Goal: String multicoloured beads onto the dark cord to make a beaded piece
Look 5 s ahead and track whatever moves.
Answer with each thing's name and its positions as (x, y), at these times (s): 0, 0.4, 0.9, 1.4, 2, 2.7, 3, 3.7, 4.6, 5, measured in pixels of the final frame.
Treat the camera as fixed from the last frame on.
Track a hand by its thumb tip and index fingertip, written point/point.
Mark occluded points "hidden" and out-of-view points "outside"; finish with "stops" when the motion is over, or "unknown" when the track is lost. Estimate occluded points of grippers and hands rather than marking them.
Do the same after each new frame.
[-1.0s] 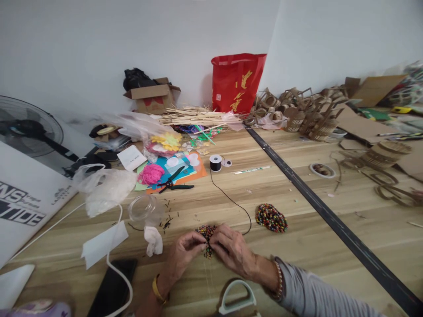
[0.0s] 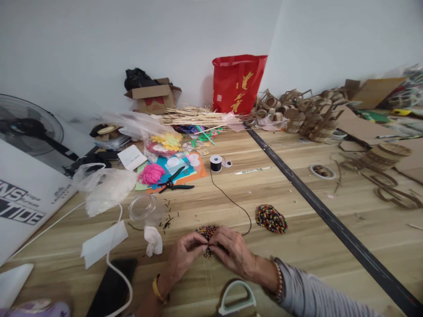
dark cord strung with multicoloured beads: (208, 253) (208, 254) (209, 254) (217, 262) (219, 255) (216, 250) (216, 249) (214, 250) (214, 256) (214, 255)
left hand: (208, 249)/(206, 246) (209, 249)/(209, 247) (209, 248)/(206, 251) (209, 249)/(207, 253) (206, 246)/(207, 249) (208, 255)/(210, 258) (207, 254)/(212, 256) (206, 247)/(207, 248) stops
right hand: (211, 247)/(209, 248) (210, 250)/(212, 250) (210, 252)/(209, 252) (210, 256)/(212, 253) (215, 241)/(213, 245) (216, 236)/(216, 241) (214, 237)/(214, 237) (215, 240)/(215, 244) (213, 245)/(213, 250) (213, 246)/(213, 250)

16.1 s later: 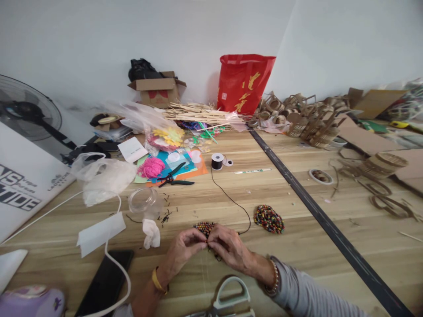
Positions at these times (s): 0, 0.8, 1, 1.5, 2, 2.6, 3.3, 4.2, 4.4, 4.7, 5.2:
left hand: (209, 246)/(205, 243) (207, 245)/(204, 242) (208, 245)/(205, 243) (208, 245)/(206, 243) (207, 244)/(205, 241) (205, 243)/(205, 243) (206, 242)/(205, 241) (201, 238)/(203, 240) stops

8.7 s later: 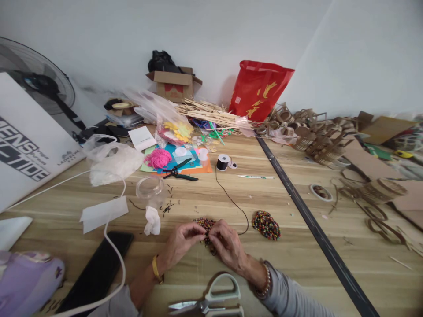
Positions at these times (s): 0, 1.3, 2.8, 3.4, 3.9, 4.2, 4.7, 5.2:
dark cord strung with multicoloured beads: (211, 247) (211, 249) (209, 246) (209, 249) (208, 248) (208, 247) (209, 244) (220, 247)
left hand: (206, 238)/(206, 235) (208, 241)/(204, 237) (204, 233)/(202, 235) (204, 234)/(203, 238) (204, 234)/(204, 237) (204, 234)/(204, 238) (204, 234)/(203, 234) (207, 249)/(208, 248)
right hand: (212, 236)/(210, 240) (209, 238)/(208, 241) (212, 237)/(210, 238) (208, 239)/(207, 241) (208, 238)/(207, 241) (207, 238)/(207, 238) (209, 234)/(209, 237) (217, 238)/(218, 239)

